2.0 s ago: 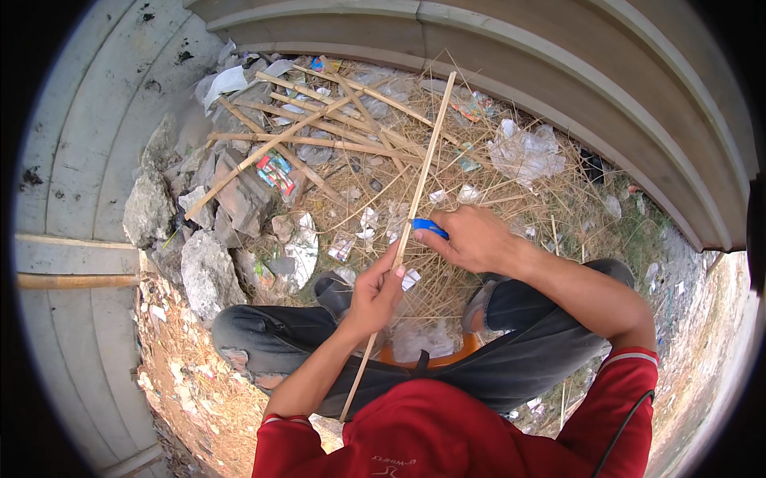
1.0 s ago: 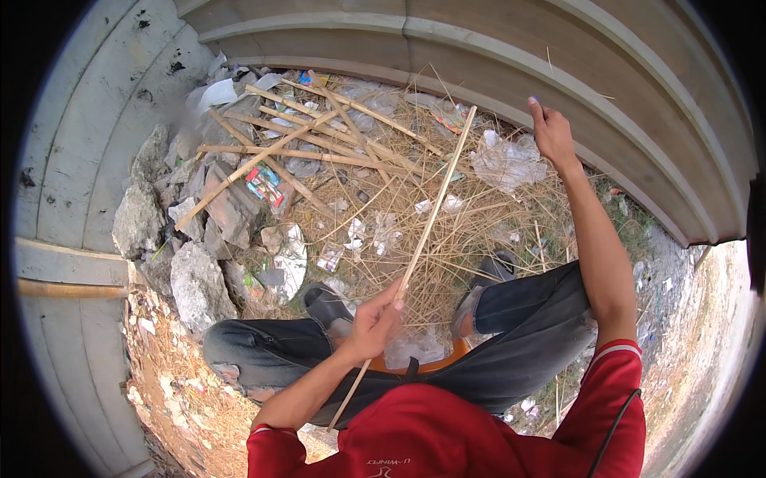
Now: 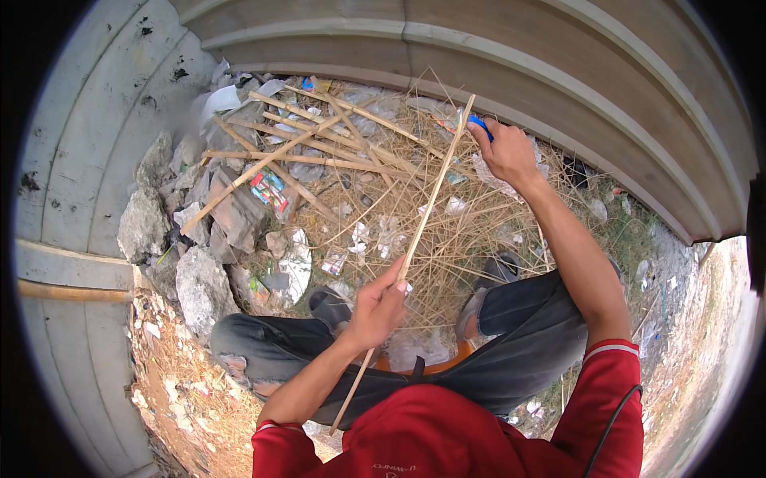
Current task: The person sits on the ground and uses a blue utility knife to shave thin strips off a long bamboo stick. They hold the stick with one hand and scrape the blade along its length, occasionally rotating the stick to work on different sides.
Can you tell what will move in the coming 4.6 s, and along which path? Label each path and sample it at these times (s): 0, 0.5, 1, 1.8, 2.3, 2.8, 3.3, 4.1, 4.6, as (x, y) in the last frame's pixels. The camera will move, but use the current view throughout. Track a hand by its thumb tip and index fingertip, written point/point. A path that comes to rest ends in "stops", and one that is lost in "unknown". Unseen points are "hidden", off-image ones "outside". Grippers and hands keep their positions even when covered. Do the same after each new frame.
long thin bamboo stick: (408, 259) (381, 254) (422, 252) (381, 277) (384, 274) (379, 273) (379, 272) (381, 286) (373, 271)
blue utility knife: (483, 127) (493, 119) (504, 111) (484, 133) (413, 244) (444, 181) (453, 166) (540, 95) (450, 161)
left hand: (403, 286)/(408, 258) (374, 299)/(377, 270) (403, 296)/(411, 264) (382, 280)/(388, 255) (384, 278)/(394, 256) (377, 281)/(386, 257) (378, 286)/(387, 261) (378, 304)/(386, 278) (374, 281)/(376, 251)
right hand: (470, 127)/(486, 137) (570, 85)/(574, 109) (478, 96)/(474, 115) (471, 143)/(485, 158) (406, 242)/(426, 242) (433, 183)/(449, 189) (436, 173)/(453, 181) (527, 94)/(538, 115) (432, 165)/(450, 180)

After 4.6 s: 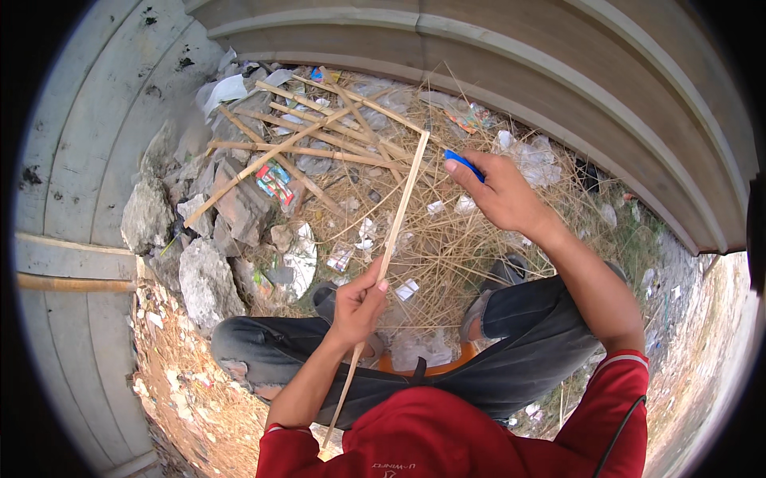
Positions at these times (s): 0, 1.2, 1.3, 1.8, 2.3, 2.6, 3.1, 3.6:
blue utility knife: (468, 166) (467, 180) (451, 197) (419, 229) (482, 154) (443, 203) (443, 190) (473, 170)
left hand: (382, 285)/(386, 254) (396, 298)/(402, 266) (394, 295)/(400, 264) (378, 277)/(397, 259) (385, 290)/(406, 272) (385, 289)/(405, 271) (383, 285)/(403, 267) (385, 291)/(400, 266)
right hand: (450, 170)/(467, 186) (432, 186)/(444, 201) (421, 211)/(436, 221) (412, 226)/(437, 226) (458, 151)/(475, 175) (416, 211)/(432, 231) (436, 189)/(463, 198) (456, 170)/(477, 187)

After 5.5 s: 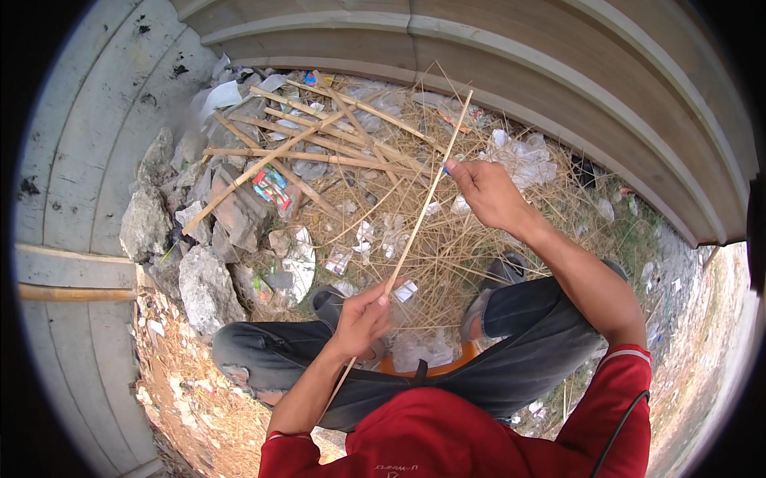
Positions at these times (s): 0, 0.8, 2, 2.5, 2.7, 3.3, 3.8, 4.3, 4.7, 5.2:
blue utility knife: (448, 170) (444, 169) (428, 196) (427, 199) (456, 224) (433, 204) (428, 213) (448, 252) (444, 259) (438, 267)
right hand: (449, 164)/(465, 189) (444, 165)/(463, 188) (432, 189)/(451, 212) (430, 195)/(449, 215) (433, 193)/(450, 233) (428, 207)/(446, 224) (420, 221)/(440, 232) (419, 225)/(435, 246) (414, 233)/(437, 252) (414, 244)/(429, 266)

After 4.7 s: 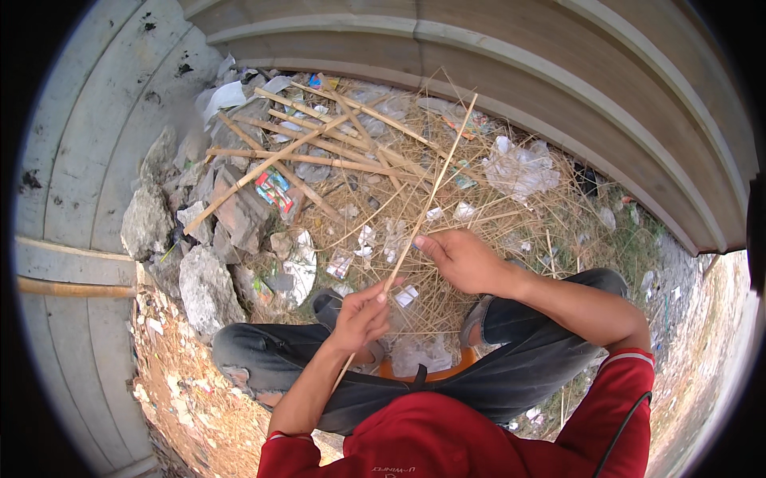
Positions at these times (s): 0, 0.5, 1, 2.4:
blue utility knife: (446, 266) (441, 274) (443, 281) (409, 268)
right hand: (418, 240)/(440, 259) (417, 251)/(431, 273) (414, 253)/(429, 285) (409, 261)/(426, 277)

